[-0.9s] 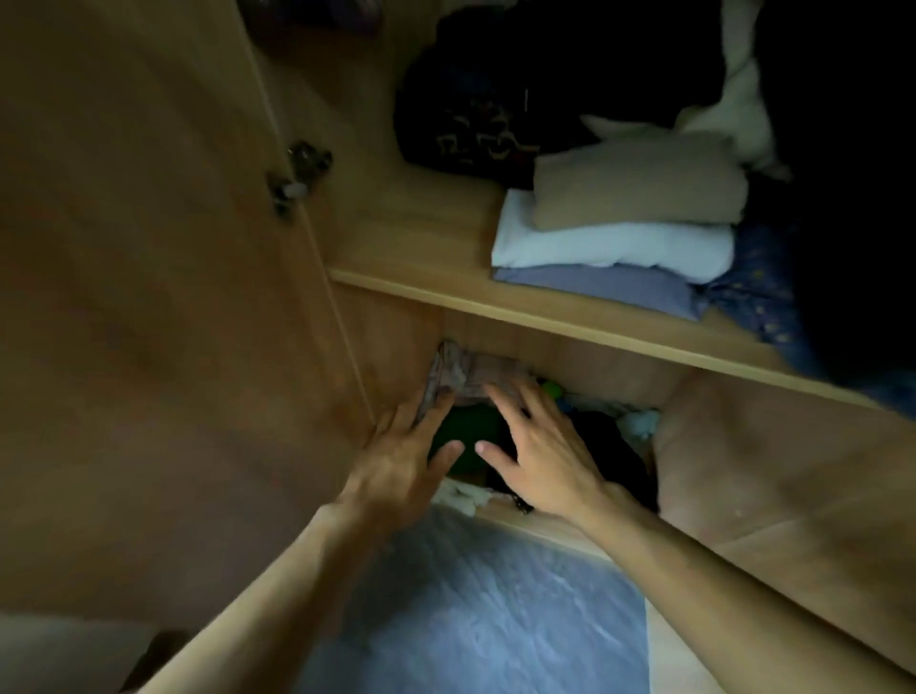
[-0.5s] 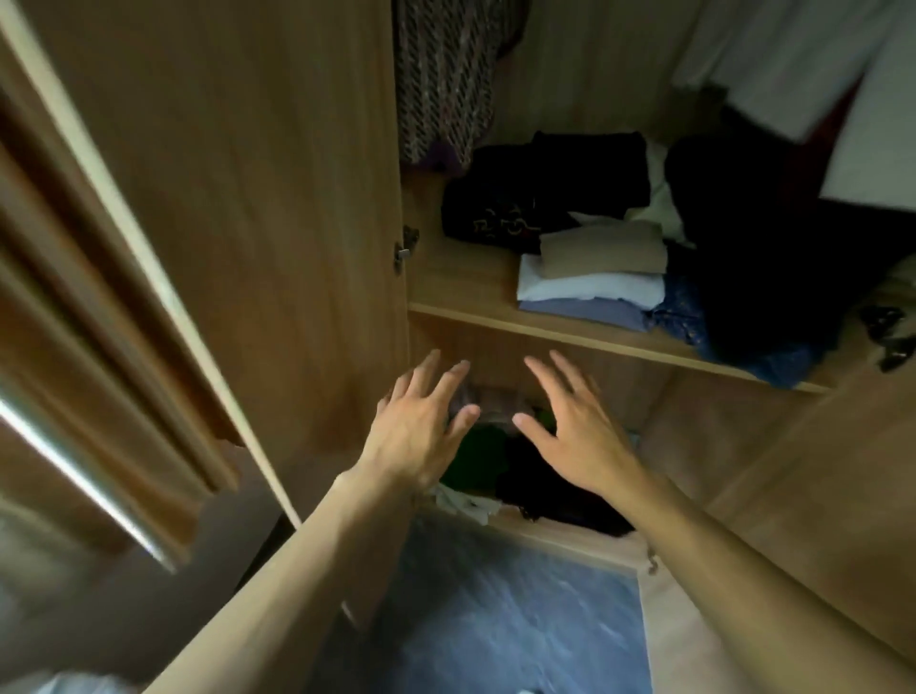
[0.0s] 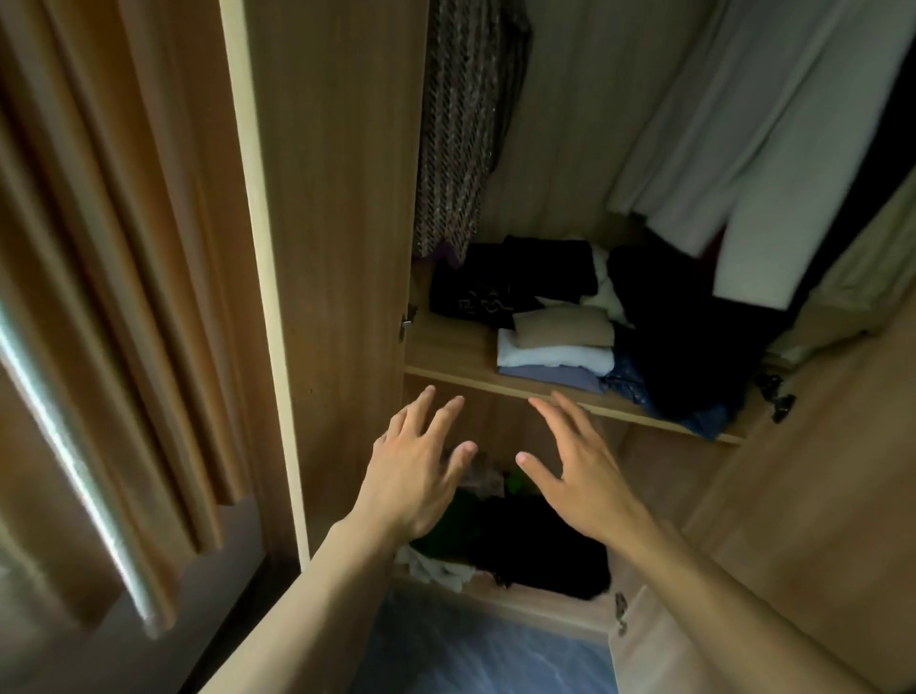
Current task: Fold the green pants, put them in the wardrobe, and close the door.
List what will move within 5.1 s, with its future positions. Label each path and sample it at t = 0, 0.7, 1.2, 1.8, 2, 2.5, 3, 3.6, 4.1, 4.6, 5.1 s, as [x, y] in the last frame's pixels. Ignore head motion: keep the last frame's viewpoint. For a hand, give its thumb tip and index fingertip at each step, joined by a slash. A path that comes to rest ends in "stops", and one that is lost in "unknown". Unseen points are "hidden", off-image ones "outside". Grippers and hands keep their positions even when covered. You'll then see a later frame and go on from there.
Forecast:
light wood wardrobe door with brass handle: [336, 272] [336, 272] [336, 272] [300, 113] [307, 104] [470, 79] [586, 69] [659, 76] [614, 98] [574, 119] outside
left hand: [471, 438]/[460, 392] [549, 395]/[517, 339] [410, 348]/[382, 291] [303, 225]/[269, 165] [295, 203]/[286, 158] [463, 193]/[473, 131] [587, 237]/[610, 179] [590, 280]/[625, 189] [590, 272]/[610, 199] [573, 260]/[603, 201] [576, 257]/[600, 216]
right hand: [520, 450]/[534, 393] [612, 404]/[620, 346] [508, 407]/[522, 336] [421, 360]/[449, 305] [438, 349]/[467, 300] [511, 302]/[536, 258] [573, 300]/[600, 245] [606, 303]/[638, 254] [624, 287]/[657, 247] [625, 293]/[658, 258] [672, 306]/[713, 263]

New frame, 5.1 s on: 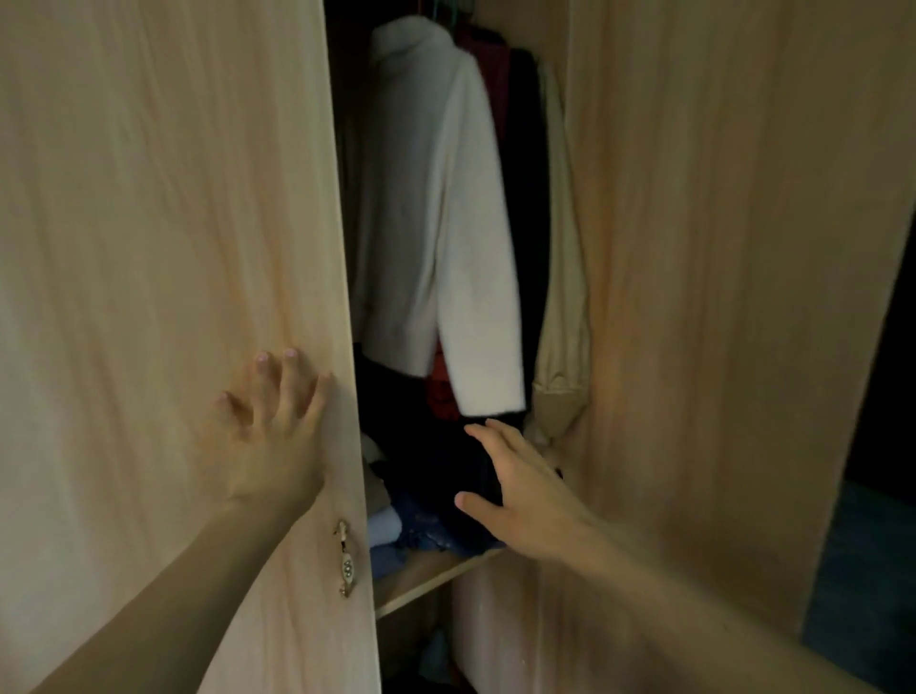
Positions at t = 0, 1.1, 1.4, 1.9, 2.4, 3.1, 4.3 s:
light wood wardrobe door with brass handle: [730, 343] [730, 343] [740, 316] [718, 319] [602, 318] [499, 285] [476, 311]
left hand: [301, 455]/[311, 391] [736, 434]/[700, 371] [741, 440]/[711, 374] [713, 476]/[684, 403] [571, 503]/[560, 415] [429, 469]/[397, 395] [375, 433]/[356, 344]
right hand: [455, 493]/[467, 417] [849, 405]/[901, 327] [821, 408]/[855, 346] [801, 432]/[789, 350] [618, 455]/[625, 355] [438, 427]/[475, 309] [396, 431]/[410, 336]

